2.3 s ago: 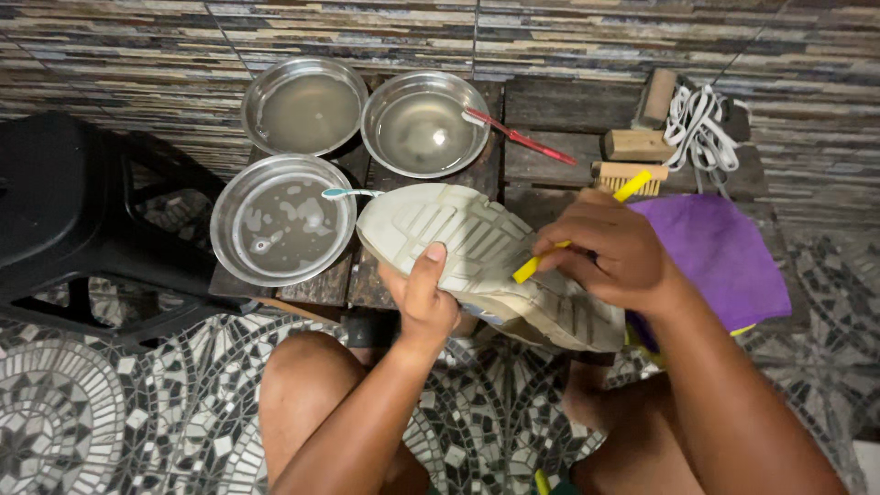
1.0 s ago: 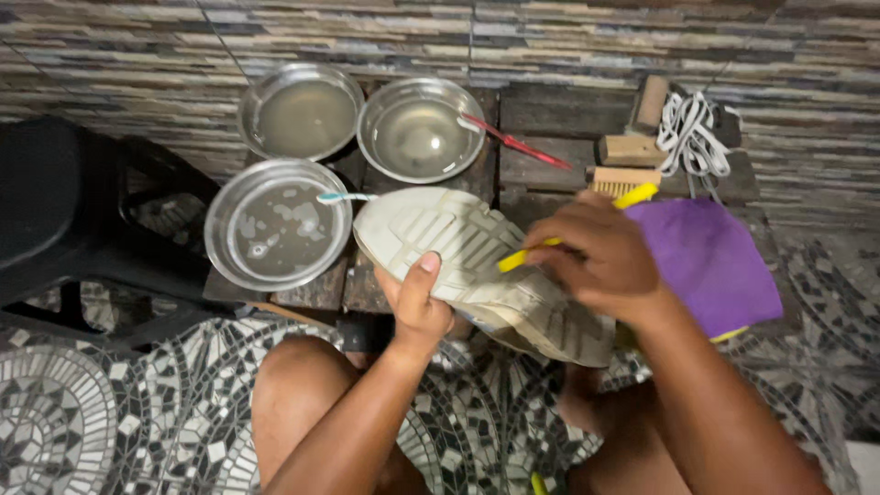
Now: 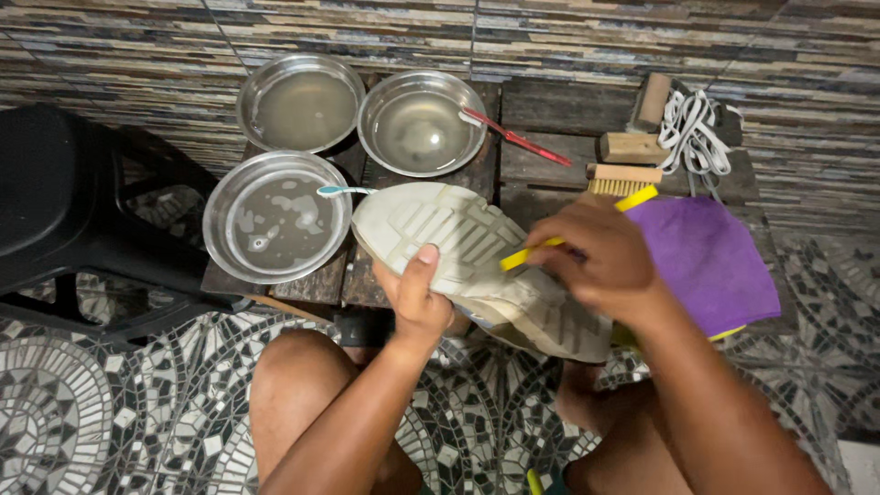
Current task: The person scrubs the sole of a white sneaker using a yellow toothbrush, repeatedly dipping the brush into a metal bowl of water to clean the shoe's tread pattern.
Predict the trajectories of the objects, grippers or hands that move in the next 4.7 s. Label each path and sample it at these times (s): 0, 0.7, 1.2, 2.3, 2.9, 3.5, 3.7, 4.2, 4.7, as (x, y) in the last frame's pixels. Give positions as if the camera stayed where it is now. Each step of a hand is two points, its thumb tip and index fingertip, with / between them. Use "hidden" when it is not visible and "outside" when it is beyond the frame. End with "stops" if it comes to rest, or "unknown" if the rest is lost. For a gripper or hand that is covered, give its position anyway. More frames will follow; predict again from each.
yellow toothbrush: (579, 228) (614, 213) (587, 236) (580, 234) (567, 235) (600, 212) (576, 221) (586, 215) (568, 226)
left hand: (435, 252)/(400, 220) (431, 261)/(401, 221) (445, 249)/(408, 213) (432, 246)/(397, 217) (425, 246)/(393, 219) (431, 253)/(402, 215) (435, 248)/(405, 206) stops
right hand: (523, 253)/(525, 244) (552, 233)/(555, 223) (528, 257)/(526, 252) (532, 254)/(527, 254) (513, 257)/(513, 250) (548, 220)/(544, 218) (530, 233)/(524, 227) (533, 230)/(529, 226) (513, 239)/(509, 238)

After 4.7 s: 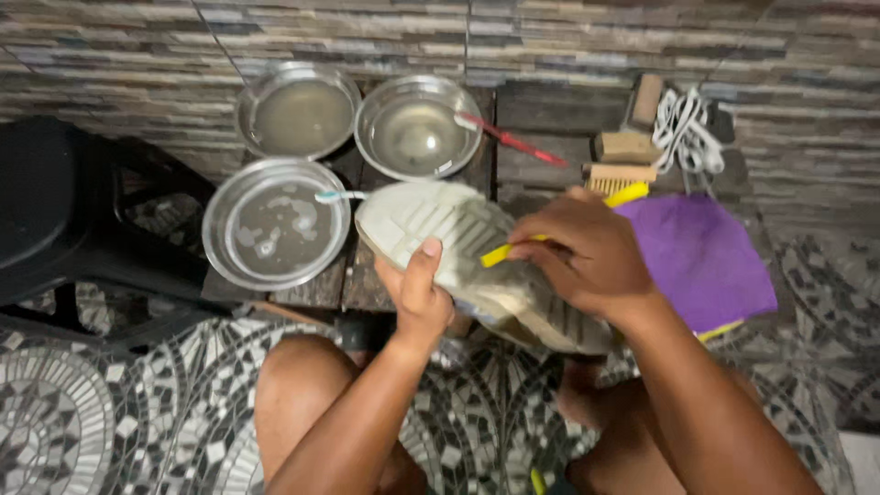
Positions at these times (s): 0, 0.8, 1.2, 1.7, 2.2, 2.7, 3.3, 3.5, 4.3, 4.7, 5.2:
white sneaker: (481, 267) (452, 248) (394, 233) (451, 253) (443, 290) (408, 311) (113, 300) (119, 234) (138, 215) (132, 212) (141, 213)
yellow toothbrush: (565, 226) (617, 182) (598, 206) (620, 213) (575, 230) (562, 235) (422, 117) (375, 179) (337, 223) (339, 184) (338, 207)
left hand: (440, 246)/(410, 207) (371, 255)/(349, 224) (300, 262)/(287, 220) (338, 360)/(265, 170) (403, 380)/(408, 241) (358, 399)/(379, 264) (136, 391)/(5, 293) (193, 303)/(15, 255) (214, 291)/(61, 244) (218, 288)/(60, 243) (225, 284)/(68, 243)
right hand: (510, 240)/(507, 238) (612, 184)/(606, 168) (522, 304)/(576, 229) (549, 291)/(604, 233) (533, 319)/(569, 247) (524, 339)/(547, 261) (425, 135)/(419, 109) (404, 207)/(390, 191) (345, 218)/(339, 221) (338, 187)/(335, 189) (346, 215)/(356, 219)

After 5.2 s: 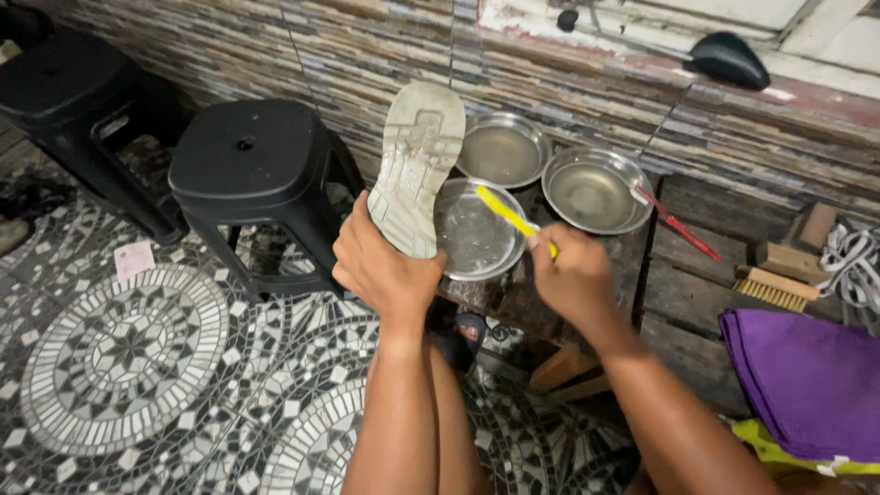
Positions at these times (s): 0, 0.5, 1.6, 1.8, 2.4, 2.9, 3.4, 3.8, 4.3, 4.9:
white sneaker: (411, 188) (408, 190) (433, 101) (439, 101) (439, 104) (448, 110) (528, 151) (618, 299) (625, 305) (614, 312)
yellow toothbrush: (529, 230) (525, 238) (526, 154) (523, 156) (528, 165) (529, 172) (679, 160) (756, 282) (749, 307) (743, 295)
left hand: (436, 260)/(364, 194) (433, 255)/(362, 196) (458, 169)/(395, 107) (449, 166)/(400, 101) (453, 174)/(396, 106) (469, 180)/(401, 111) (517, 233)/(476, 137) (556, 330)/(616, 253) (562, 330)/(634, 260) (591, 344)/(613, 274)
right hand: (535, 238)/(540, 244) (532, 257)/(537, 274) (530, 153)/(537, 159) (523, 154)/(532, 162) (534, 170)/(544, 186) (540, 172)/(541, 188) (692, 180)/(671, 166) (766, 292)/(750, 264) (723, 304)/(718, 299) (717, 304)/(713, 294)

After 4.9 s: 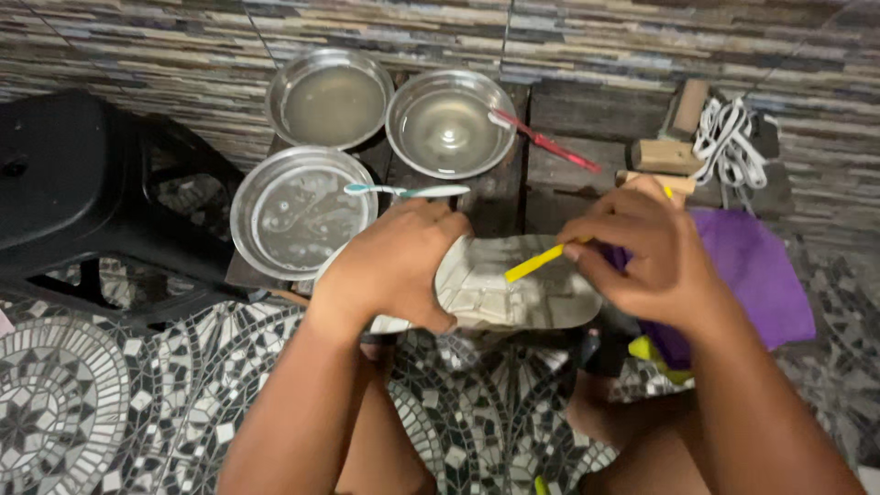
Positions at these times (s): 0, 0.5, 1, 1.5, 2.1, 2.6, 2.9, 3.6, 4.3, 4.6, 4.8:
white sneaker: (467, 283) (444, 299) (428, 303) (427, 304) (416, 310) stops
yellow toothbrush: (588, 237) (550, 240) (547, 251) (556, 244) (514, 241) (509, 252) (523, 253) (501, 257) (513, 233) (530, 224) (513, 247)
left hand: (447, 328)/(463, 237) (430, 353)/(423, 260) (425, 354)/(406, 276) (429, 355)/(409, 286) (407, 376)/(419, 259) (415, 373)/(413, 265) stops
right hand: (565, 252)/(558, 243) (539, 243)/(524, 241) (508, 270)/(510, 256) (517, 274)/(510, 261) (466, 268)/(466, 266) (462, 277)/(457, 280) (481, 269)/(471, 280) (453, 282)/(459, 288) (468, 273)/(472, 267) (479, 260)/(475, 270) (483, 266)/(469, 280)

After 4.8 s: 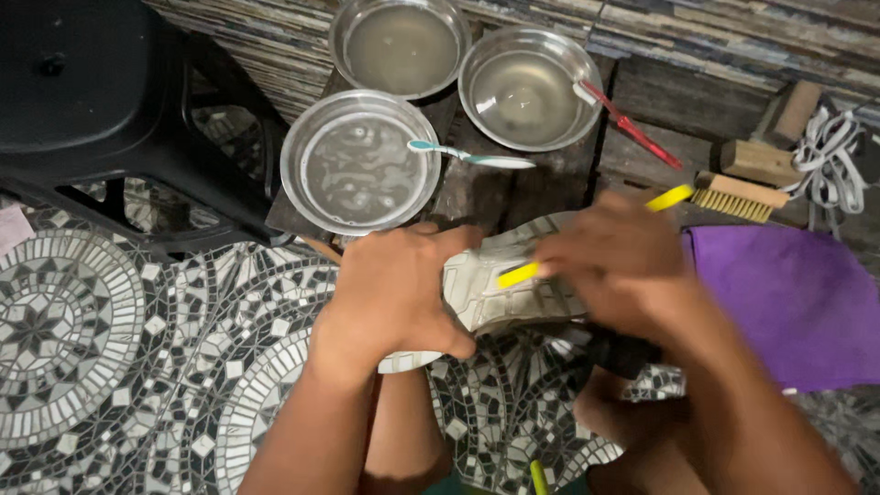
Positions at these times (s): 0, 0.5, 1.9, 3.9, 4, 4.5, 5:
white sneaker: (472, 286) (467, 289) (451, 292) (461, 295) stops
yellow toothbrush: (595, 237) (567, 273) (520, 235) (517, 228) (544, 186) (548, 184) (545, 196)
left hand: (463, 351)/(476, 238) (461, 358)/(471, 249) (452, 365)/(474, 239) (442, 366)/(439, 265) stops
right hand: (555, 252)/(539, 265) (511, 301)/(509, 311) (470, 281)/(490, 270) (476, 277)/(492, 276) (490, 227)/(510, 236) (489, 225)/(516, 229) (481, 248)/(504, 247)

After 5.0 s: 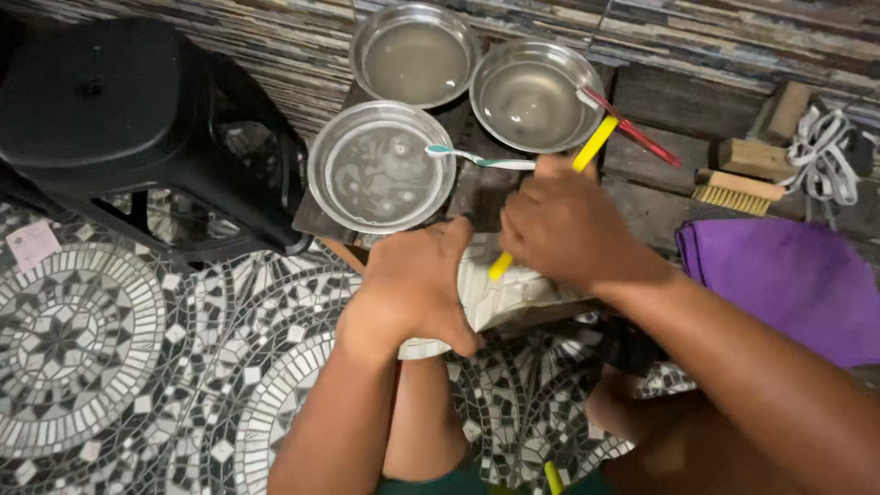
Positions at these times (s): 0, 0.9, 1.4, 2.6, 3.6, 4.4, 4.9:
yellow toothbrush: (554, 198) (630, 202) (639, 210) (566, 211) (581, 207) (630, 221) (580, 236)
right hand: (495, 248)/(516, 247) (569, 212)/(582, 226) (581, 202)/(588, 227) (527, 213)/(536, 227) (533, 204)/(548, 215) (585, 217)/(590, 231) (554, 223)/(565, 242)

